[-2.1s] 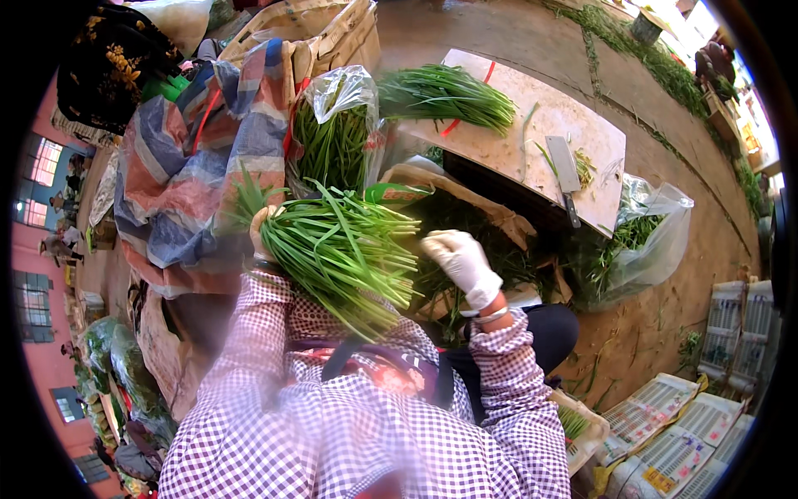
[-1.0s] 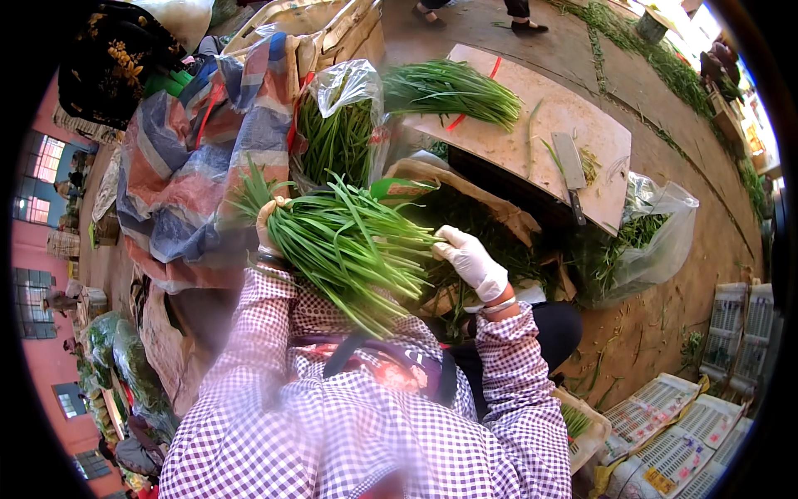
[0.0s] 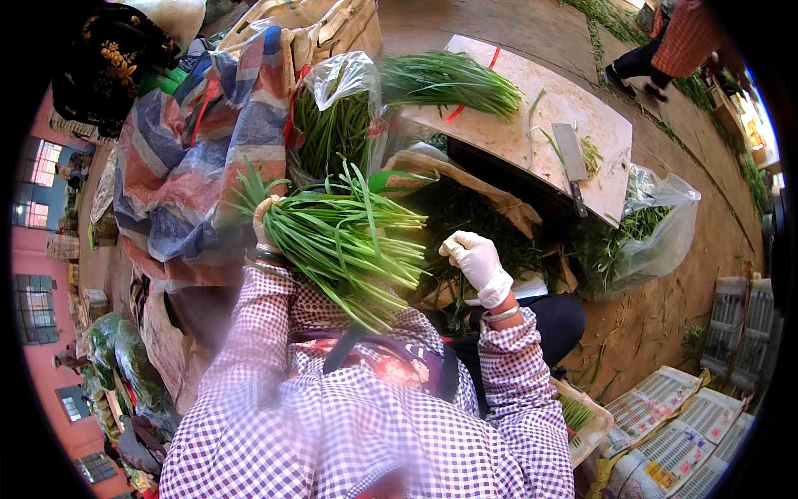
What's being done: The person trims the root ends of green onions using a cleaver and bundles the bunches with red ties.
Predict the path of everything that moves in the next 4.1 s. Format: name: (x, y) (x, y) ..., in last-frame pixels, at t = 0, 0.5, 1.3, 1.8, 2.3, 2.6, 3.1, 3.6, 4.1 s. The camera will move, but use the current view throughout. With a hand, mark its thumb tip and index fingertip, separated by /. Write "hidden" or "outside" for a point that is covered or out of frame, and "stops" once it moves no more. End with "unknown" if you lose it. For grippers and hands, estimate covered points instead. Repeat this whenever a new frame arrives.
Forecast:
loose bunch of green onions: (338, 240) (335, 239) (338, 242) (333, 238) (335, 240) (330, 240) (328, 243) (324, 248) (324, 248)
left hand: (268, 199)/(275, 200) (268, 198)/(275, 199) (269, 200)/(274, 200) (267, 199)/(274, 200) (266, 199)/(273, 199) (263, 199)/(270, 202) (262, 203)/(268, 209) (257, 207)/(263, 211) (259, 210)/(264, 214)
right hand: (444, 245)/(442, 250) (417, 266)/(417, 258) (446, 256)/(455, 237) (404, 260)/(407, 256) (442, 234)/(448, 229) (407, 230)/(403, 210) (396, 226)/(396, 203) (390, 240)/(385, 214) (459, 236)/(459, 227)

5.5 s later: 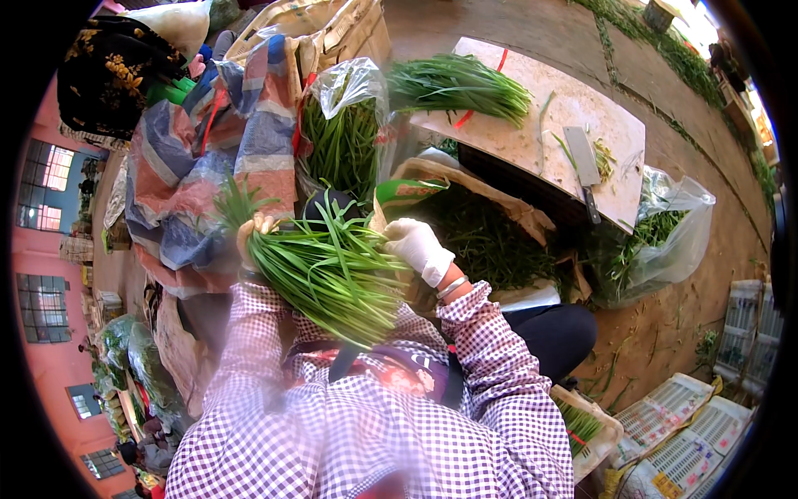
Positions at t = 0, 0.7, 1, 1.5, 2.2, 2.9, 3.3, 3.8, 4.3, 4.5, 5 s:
right hand: (383, 247)/(385, 237) (447, 240)/(452, 237) (413, 243)/(413, 234) (420, 229)/(420, 234) (381, 258)/(381, 251) (438, 238)/(439, 241) (423, 260)/(427, 259) (375, 259)/(382, 253) (440, 248)/(441, 252) (476, 246)/(481, 249) (381, 261)/(375, 258)

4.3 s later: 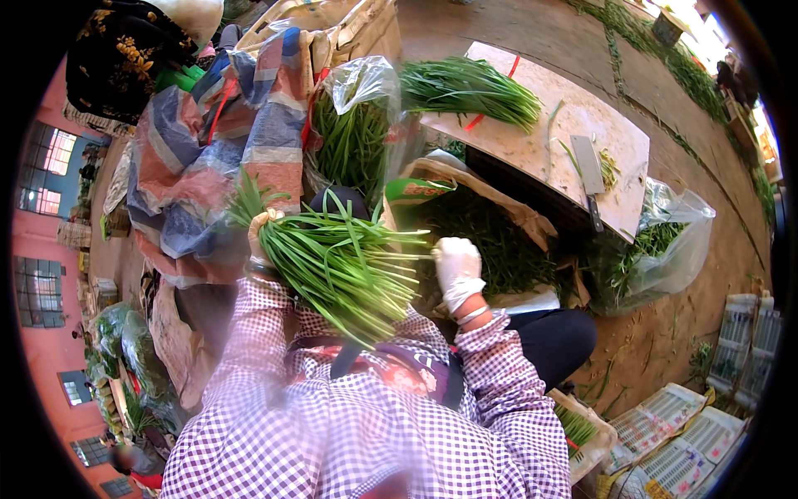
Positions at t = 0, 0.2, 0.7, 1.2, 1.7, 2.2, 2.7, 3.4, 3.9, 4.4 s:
loose bunch of green onions: (333, 261) (335, 262) (324, 258) (323, 249) (325, 246) (320, 244) (320, 247) stops
left hand: (265, 213)/(271, 217) (267, 214)/(274, 217) (258, 209)/(266, 210) (244, 208)/(254, 207) (241, 210)/(247, 212) (238, 206)/(246, 209) (246, 202)/(253, 208) (242, 210)/(249, 214) (243, 213)/(247, 215) (248, 214)/(253, 214)
right hand: (446, 249)/(447, 253) (481, 249)/(485, 252) (389, 259)/(382, 256) (402, 267)/(392, 266) (467, 261)/(467, 257) (435, 213)/(422, 217) (395, 225)/(390, 229) (467, 239)/(468, 235) (390, 223)/(390, 220) (431, 206)/(425, 210)

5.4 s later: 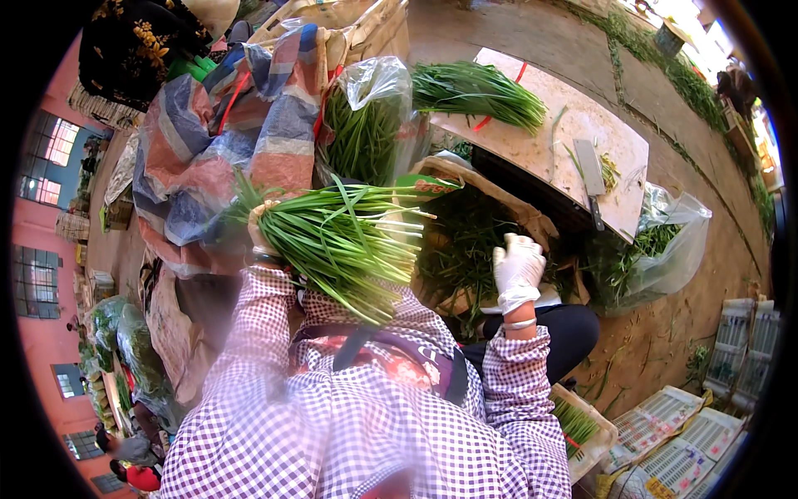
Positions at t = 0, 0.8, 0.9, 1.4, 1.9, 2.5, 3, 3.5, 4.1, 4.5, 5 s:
loose bunch of green onions: (337, 237) (339, 234) (340, 234) (344, 226) (345, 225) stops
left hand: (261, 206)/(269, 203) (265, 206)/(274, 201) (268, 205)/(276, 201) (265, 198)/(272, 193) (270, 197)/(279, 192) (273, 197)/(283, 192) (273, 200)/(286, 194) (274, 200)/(286, 194) (277, 200)/(288, 195) stops
right hand: (499, 252)/(506, 243) (509, 242)/(513, 243) (457, 257)/(457, 252) (419, 263)/(417, 265) (425, 247)/(429, 240) (443, 239)/(445, 240) (495, 237)/(501, 236) (417, 256)/(422, 257) (518, 242)/(522, 236) (412, 250)/(410, 236) (406, 231)/(400, 227)

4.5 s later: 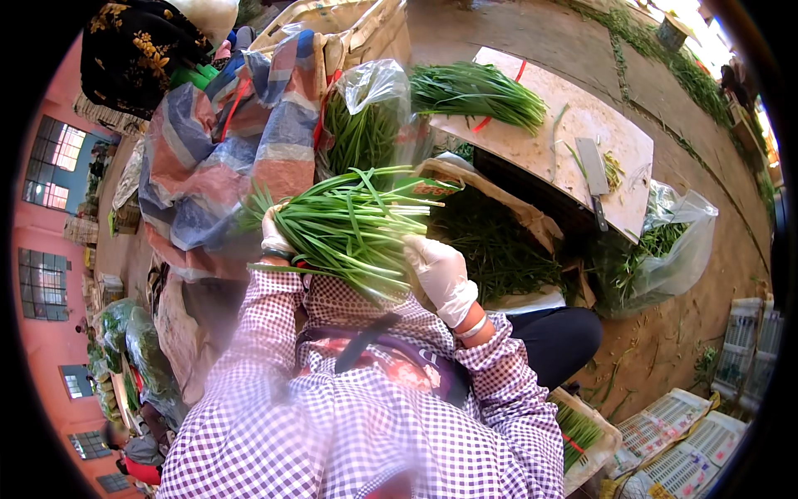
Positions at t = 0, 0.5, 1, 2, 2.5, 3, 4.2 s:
loose bunch of green onions: (344, 226) (345, 225) (346, 225) (350, 228) (347, 229) (347, 234) (340, 242)
right hand: (409, 255)/(408, 241) (403, 237)/(398, 233) (390, 247)/(388, 245) (449, 264)/(452, 252) (440, 279)/(440, 272) (467, 267)/(467, 261) (448, 243)/(449, 244)

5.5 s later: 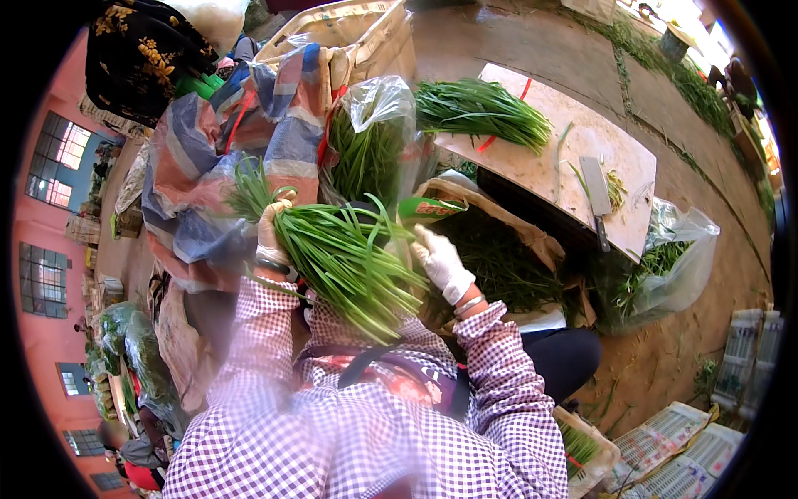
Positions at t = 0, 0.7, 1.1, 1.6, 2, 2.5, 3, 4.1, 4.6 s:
loose bunch of green onions: (339, 252) (329, 258) (340, 263) (347, 263) (343, 265) (337, 247) (429, 204) (524, 239) (536, 238)
left hand: (279, 204)/(287, 202) (267, 213)/(275, 223) (268, 208)/(274, 221) (272, 213)/(277, 226) (278, 210)/(281, 223) (290, 166)/(293, 175) (423, 114)/(424, 119) (487, 229)/(482, 211) (490, 274)/(491, 265)
right hand: (418, 247)/(419, 227) (415, 277)/(412, 273) (448, 265)/(449, 263) (487, 272)/(493, 263) (433, 251)/(441, 217) (415, 274)/(391, 257) (423, 287)/(410, 274) (500, 273)/(486, 255) (507, 267)/(497, 257)

